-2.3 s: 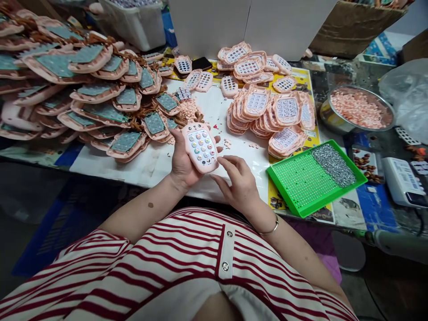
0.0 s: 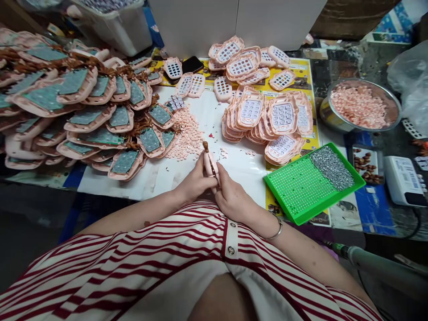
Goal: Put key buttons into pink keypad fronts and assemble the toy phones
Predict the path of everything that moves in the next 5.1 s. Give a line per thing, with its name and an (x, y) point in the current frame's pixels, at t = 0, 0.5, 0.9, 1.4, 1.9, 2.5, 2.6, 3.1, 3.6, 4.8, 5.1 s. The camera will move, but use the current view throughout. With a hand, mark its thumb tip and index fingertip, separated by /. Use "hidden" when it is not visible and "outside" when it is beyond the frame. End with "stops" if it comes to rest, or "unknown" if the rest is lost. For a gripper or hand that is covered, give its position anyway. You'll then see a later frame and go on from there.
pink toy phone keypad front: (213, 169) (218, 175) (229, 165) (223, 161) (202, 170) (199, 170) (190, 162) (185, 164) (183, 165) (200, 175) (196, 173)
pink phone back with circuit board and antlers: (208, 166) (200, 177) (193, 166) (188, 161) (176, 173) stops
left hand: (217, 182)/(216, 159) (204, 187)/(209, 168) (192, 173)/(202, 159) (192, 156)/(189, 148) (186, 181)/(212, 147) (178, 181)/(207, 143) (163, 170)/(198, 139) (160, 161)/(189, 140) (157, 169)/(188, 141) (179, 181)/(211, 158) (170, 176)/(204, 150)
right hand: (216, 186)/(213, 160) (226, 187)/(223, 162) (239, 168)/(238, 158) (233, 162)/(233, 157) (210, 172)/(211, 166) (211, 168)/(208, 175) (219, 168)/(219, 174) (219, 199)/(218, 198) (221, 201)/(215, 193) (214, 193)/(207, 190) (211, 203)/(207, 181)

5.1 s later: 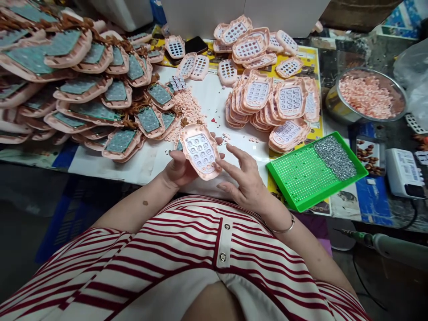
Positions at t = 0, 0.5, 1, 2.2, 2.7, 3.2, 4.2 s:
pink toy phone keypad front: (201, 152) (206, 151) (214, 159) (245, 138) (258, 132) (252, 135) (232, 151)
pink phone back with circuit board and antlers: (180, 145) (180, 145) (180, 145) (205, 148) (216, 162) (220, 170) (228, 147)
left hand: (175, 149)/(209, 131) (185, 159)/(214, 130) (187, 160)/(224, 139) (210, 156)/(191, 119) (206, 146)/(218, 141) (210, 148)/(228, 155) (236, 158)/(225, 126)
right hand: (216, 184)/(211, 163) (213, 168)/(223, 147) (239, 157)/(218, 158) (241, 157)/(235, 132) (255, 143)/(248, 128) (245, 152)/(237, 135) (218, 170)/(223, 142)

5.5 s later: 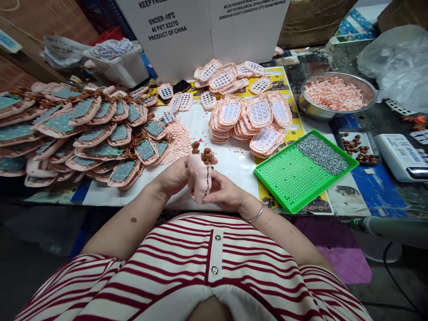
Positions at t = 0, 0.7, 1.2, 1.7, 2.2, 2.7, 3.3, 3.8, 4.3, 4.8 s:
pink toy phone keypad front: (207, 180) (205, 173) (221, 167) (226, 158) (206, 174) (209, 175) (207, 175) (211, 187) (212, 184) (213, 180)
pink phone back with circuit board and antlers: (198, 177) (199, 167) (220, 161) (223, 154) (207, 179) (211, 179) (208, 179) (212, 190) (213, 186) (215, 183)
left hand: (198, 170)/(213, 159) (206, 173)/(207, 159) (221, 164)/(219, 154) (225, 173)/(219, 149) (217, 182)/(219, 167) (214, 181)/(219, 169) (214, 178)/(217, 172) (209, 189)/(215, 185) (212, 186)/(217, 182) (208, 184)/(216, 178)
right hand: (203, 199)/(196, 175) (210, 179)/(206, 165) (222, 163)/(220, 158) (231, 153)/(224, 145) (217, 167)/(219, 164) (208, 178)/(214, 165) (213, 170)/(215, 170) (216, 192)/(216, 192) (216, 186)/(217, 186) (212, 183)/(213, 174)

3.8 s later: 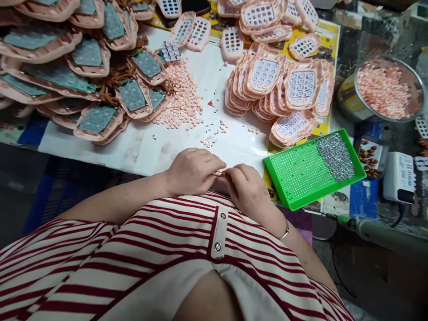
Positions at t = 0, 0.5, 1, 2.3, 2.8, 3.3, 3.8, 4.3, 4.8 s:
pink toy phone keypad front: (218, 170) (221, 167) (222, 163) (216, 162) (220, 146) (217, 157) (210, 154) (217, 150) (218, 155)
pink phone back with circuit board and antlers: (219, 174) (222, 171) (224, 166) (217, 169) (223, 156) (219, 163) (212, 160) (219, 156) (219, 160)
left hand: (216, 171)/(223, 168) (220, 170)/(226, 165) (216, 166)/(226, 160) (213, 165)/(224, 153) (219, 156)/(229, 128) (222, 166)/(233, 149) (216, 167)/(214, 132) (215, 158)/(222, 136) (221, 157)/(227, 149)
right hand: (224, 178)/(224, 177) (227, 172)/(228, 172) (223, 166)/(225, 157) (230, 173)/(227, 169) (228, 158)/(217, 160) (232, 150)/(228, 158) (229, 152)/(231, 148) (229, 141)/(227, 160) (222, 157)/(219, 171)

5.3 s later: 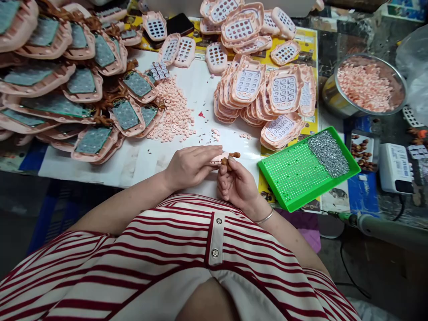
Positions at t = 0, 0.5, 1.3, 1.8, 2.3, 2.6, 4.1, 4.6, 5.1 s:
pink toy phone keypad front: (216, 160) (213, 159) (216, 162) (216, 165) (215, 164) (206, 160) (205, 157) (198, 181) (201, 165)
pink phone back with circuit board and antlers: (217, 164) (214, 164) (216, 166) (216, 169) (215, 168) (206, 164) (200, 158) (194, 182) (198, 168)
left hand: (212, 164)/(223, 153) (209, 163)/(220, 153) (211, 168)/(221, 161) (212, 168)/(217, 161) (210, 168)/(218, 160) (214, 166)/(216, 155) (215, 194)/(217, 135) (201, 141)/(210, 131) (198, 142)/(199, 114)
right hand: (228, 154)/(223, 170) (223, 168)/(232, 154) (216, 167)/(221, 158) (215, 167)/(219, 160) (214, 168)/(216, 162) (222, 163)/(220, 154) (212, 159)/(215, 145) (204, 180)/(199, 168) (198, 175)/(200, 151)

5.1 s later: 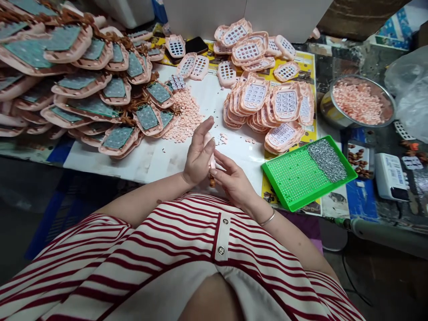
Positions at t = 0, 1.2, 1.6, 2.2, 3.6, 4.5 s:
pink toy phone keypad front: (213, 162) (212, 159) (212, 153) (211, 151) stops
pink phone back with circuit board and antlers: (210, 165) (207, 159) (208, 155) (206, 151) stops
left hand: (212, 142)/(214, 119) (217, 176)/(203, 136) (219, 172)/(201, 134) unknown
right hand: (210, 171)/(211, 151) (219, 174)/(208, 161) (219, 175)/(212, 158) (216, 174)/(209, 159) (223, 167)/(209, 142) (220, 169)/(209, 144)

